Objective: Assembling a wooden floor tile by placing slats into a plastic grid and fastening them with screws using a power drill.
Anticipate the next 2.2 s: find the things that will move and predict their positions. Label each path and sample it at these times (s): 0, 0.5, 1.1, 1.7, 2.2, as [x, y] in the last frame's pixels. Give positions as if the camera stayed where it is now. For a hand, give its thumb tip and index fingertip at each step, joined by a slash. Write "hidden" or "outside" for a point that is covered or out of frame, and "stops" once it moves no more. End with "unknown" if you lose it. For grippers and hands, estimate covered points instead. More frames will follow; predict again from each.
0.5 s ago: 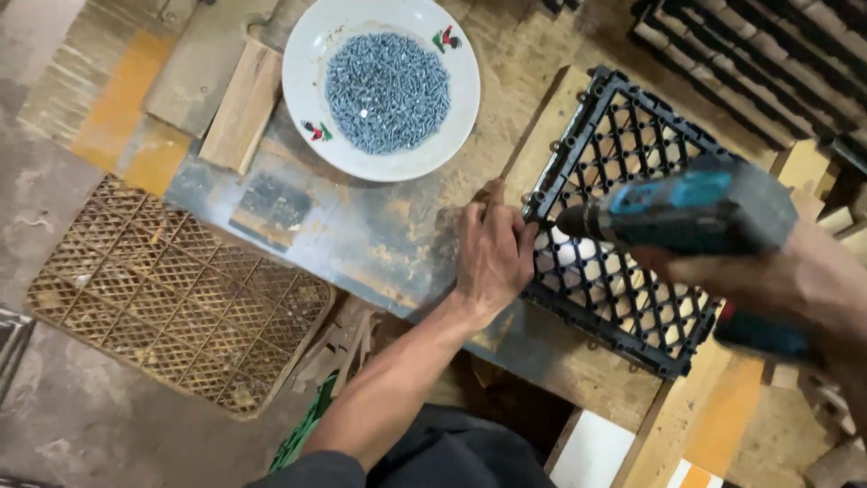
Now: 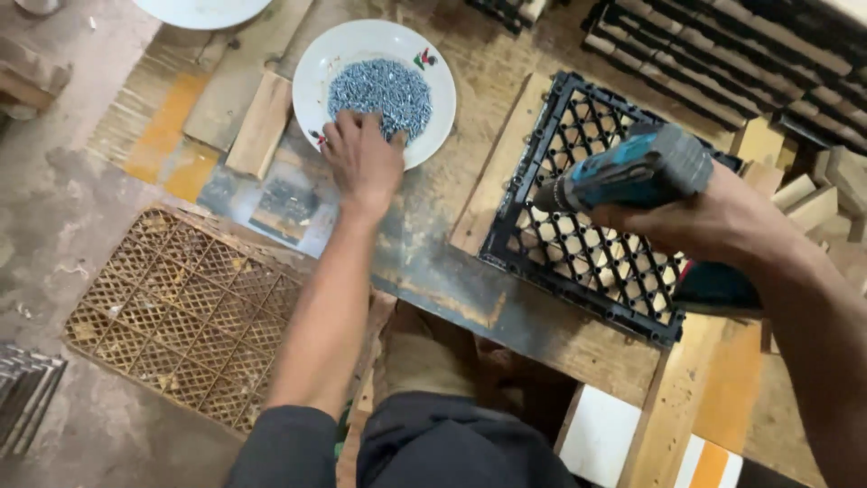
teal and black cordless drill: [639, 176] [728, 253] [691, 255] [697, 218] [664, 155]
left hand: [407, 135]/[380, 116] [418, 128]/[424, 138] [537, 171]/[544, 173] [520, 151]/[531, 170] [526, 190]/[511, 169]
right hand: [602, 221]/[613, 179] [671, 268]/[689, 238] [641, 274]/[650, 241] [653, 248]/[673, 192] [623, 187]/[639, 149]

